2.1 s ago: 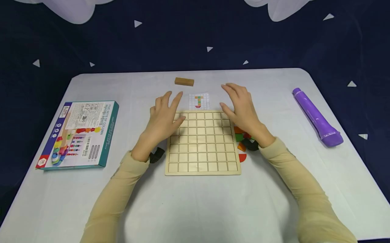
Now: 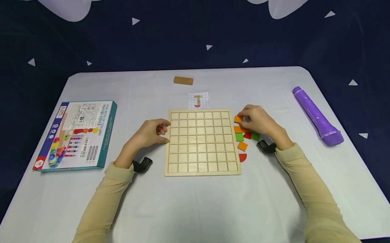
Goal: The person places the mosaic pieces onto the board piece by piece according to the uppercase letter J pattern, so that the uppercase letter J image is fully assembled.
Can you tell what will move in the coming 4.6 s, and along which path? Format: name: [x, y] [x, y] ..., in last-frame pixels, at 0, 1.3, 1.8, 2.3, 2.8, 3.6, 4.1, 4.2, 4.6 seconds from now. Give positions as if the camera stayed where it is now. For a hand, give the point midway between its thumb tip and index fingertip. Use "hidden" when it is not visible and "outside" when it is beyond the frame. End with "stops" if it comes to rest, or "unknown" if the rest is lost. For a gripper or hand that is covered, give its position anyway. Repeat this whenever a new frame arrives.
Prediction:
orange square tile: [238, 119] [208, 118] [198, 121] [194, 123] stops
right hand: [240, 120] [209, 119] [198, 121] [195, 123] [193, 124] [196, 120] [212, 118] [214, 119] [224, 120]

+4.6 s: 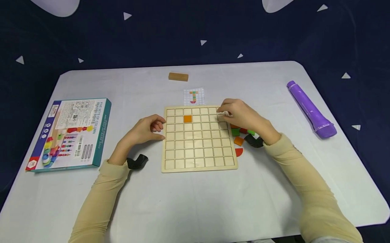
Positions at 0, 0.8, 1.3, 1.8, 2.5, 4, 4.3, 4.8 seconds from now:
green square tile: [251, 132] [251, 132] [251, 132] [251, 131] [251, 131] [239, 123] [230, 121] [218, 119]
right hand: [220, 116] [245, 121] [252, 125] [255, 129] [254, 132] [241, 124] [232, 122] [219, 120]

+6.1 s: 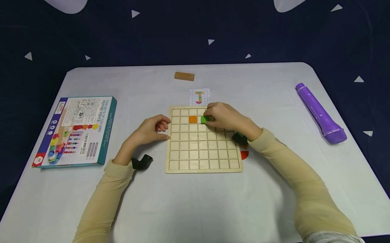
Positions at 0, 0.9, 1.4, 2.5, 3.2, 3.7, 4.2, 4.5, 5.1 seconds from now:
right hand: [206, 121] [203, 121] [203, 121] [221, 115] [235, 118] [241, 124] [241, 126] [241, 126] [240, 121]

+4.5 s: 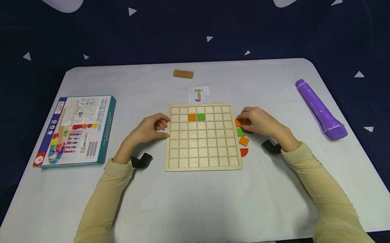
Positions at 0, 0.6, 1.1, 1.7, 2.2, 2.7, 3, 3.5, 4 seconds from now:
orange square tile: [238, 123] [238, 118] [225, 115] [213, 116] [210, 116] stops
right hand: [241, 123] [240, 119] [226, 116] [215, 117] [212, 117] [210, 118] [210, 118] [211, 118] [219, 115]

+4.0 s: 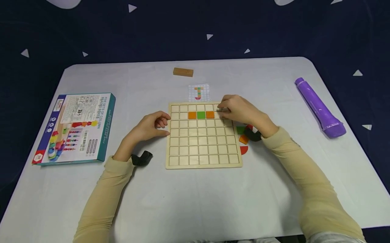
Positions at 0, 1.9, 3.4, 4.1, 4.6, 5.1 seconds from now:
orange square tile: hidden [248, 120] [233, 116] [215, 118] [207, 121] [203, 123]
right hand: [219, 113] [251, 120] [235, 116] [217, 120] [209, 122] [205, 124]

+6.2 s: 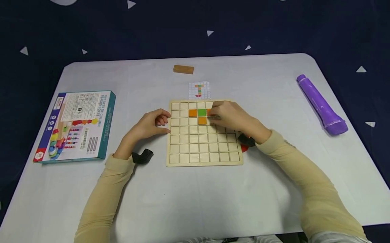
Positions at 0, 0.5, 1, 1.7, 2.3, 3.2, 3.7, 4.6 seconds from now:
green square tile: [241, 129] [241, 129] [241, 129] [242, 127] [242, 127] [235, 119] [221, 120] [209, 126]
right hand: [210, 120] [226, 119] [237, 120] [245, 125] [244, 127] [238, 119] [224, 121] [210, 129]

